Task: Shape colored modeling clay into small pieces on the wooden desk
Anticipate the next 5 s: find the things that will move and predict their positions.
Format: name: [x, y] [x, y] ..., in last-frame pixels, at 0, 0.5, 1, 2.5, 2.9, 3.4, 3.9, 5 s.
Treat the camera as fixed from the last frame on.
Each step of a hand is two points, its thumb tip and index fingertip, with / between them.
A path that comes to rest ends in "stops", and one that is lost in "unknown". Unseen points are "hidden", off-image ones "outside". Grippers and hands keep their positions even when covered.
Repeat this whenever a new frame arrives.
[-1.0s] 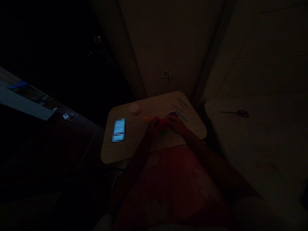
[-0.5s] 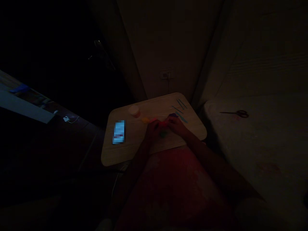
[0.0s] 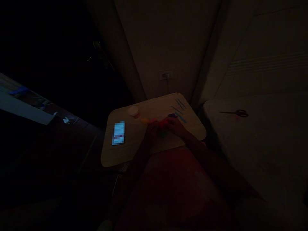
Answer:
left hand: [159, 122]/[162, 128] [165, 126]/[160, 128] [162, 123]/[159, 128] [160, 122]/[159, 126] [159, 121]/[160, 125] [164, 124]/[165, 123] stops
right hand: [163, 124]/[162, 124] [162, 124]/[161, 126] [161, 125]/[158, 125] [160, 130]/[160, 123] [161, 127]/[159, 123] [163, 126]/[159, 121] [161, 127]/[159, 124] [160, 129]/[161, 129]

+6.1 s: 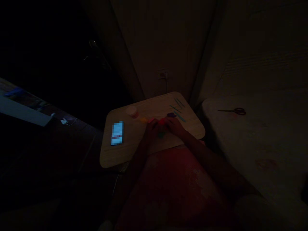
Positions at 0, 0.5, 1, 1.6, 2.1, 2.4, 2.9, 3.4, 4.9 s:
left hand: [161, 122]/[160, 127] [162, 123]/[161, 124] [162, 125]/[162, 123] [162, 124]/[163, 120] [162, 124]/[163, 123] stops
right hand: [163, 119]/[165, 127] [162, 120]/[161, 123] [162, 121]/[162, 124] [165, 118]/[162, 121] [163, 120]/[161, 122] [161, 125]/[160, 122] [162, 123]/[162, 122] stops

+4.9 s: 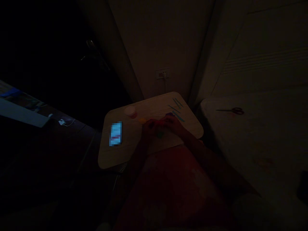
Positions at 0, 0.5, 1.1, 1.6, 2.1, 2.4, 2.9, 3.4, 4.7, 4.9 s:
right hand: [161, 123]/[161, 122] [160, 124]/[160, 120] [161, 122]/[161, 124] [158, 130]/[157, 123] [158, 127]/[158, 126] [160, 124]/[160, 127] stops

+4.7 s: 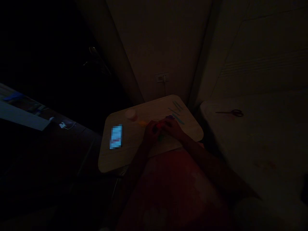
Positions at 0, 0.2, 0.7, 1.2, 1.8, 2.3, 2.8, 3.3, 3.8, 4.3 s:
left hand: [161, 129]/[160, 126] [159, 126]/[157, 122] [160, 127]/[160, 125] [157, 125]/[157, 125] [157, 124]/[156, 123] [160, 127]/[161, 127] [162, 128]/[161, 128] [162, 129]/[159, 132] stops
right hand: [160, 126]/[159, 124] [160, 125]/[160, 122] [160, 127]/[160, 127] [161, 124]/[162, 128] [160, 127]/[163, 126] [158, 130]/[158, 123] [160, 127]/[159, 123] [160, 126]/[161, 128] [159, 126]/[162, 130] [158, 128]/[159, 131]

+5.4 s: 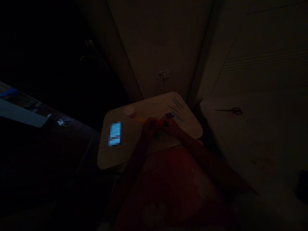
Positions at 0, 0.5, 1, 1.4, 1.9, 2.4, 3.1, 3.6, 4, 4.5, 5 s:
purple modeling clay: [169, 116] [169, 116] [169, 116] [168, 115] [168, 116] [165, 119] [161, 123] stops
right hand: [158, 127]/[161, 126] [158, 125]/[161, 127] [160, 123]/[161, 125] [169, 118]/[168, 111] [167, 117]/[166, 113] [161, 123]/[163, 128] [159, 126]/[158, 122] [160, 124]/[160, 127] [160, 125]/[158, 126] [161, 123]/[161, 126] [162, 121]/[165, 123]

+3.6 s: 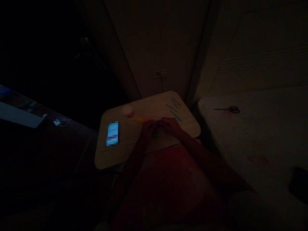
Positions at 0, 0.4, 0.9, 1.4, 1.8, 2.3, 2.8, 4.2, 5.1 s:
right hand: [159, 123]/[158, 126] [158, 124]/[157, 126] [159, 123]/[159, 125] [160, 120]/[163, 122] [156, 127]/[158, 124] [156, 128]/[157, 129] [157, 127]/[160, 127] [157, 127]/[160, 124] [157, 127]/[157, 124]

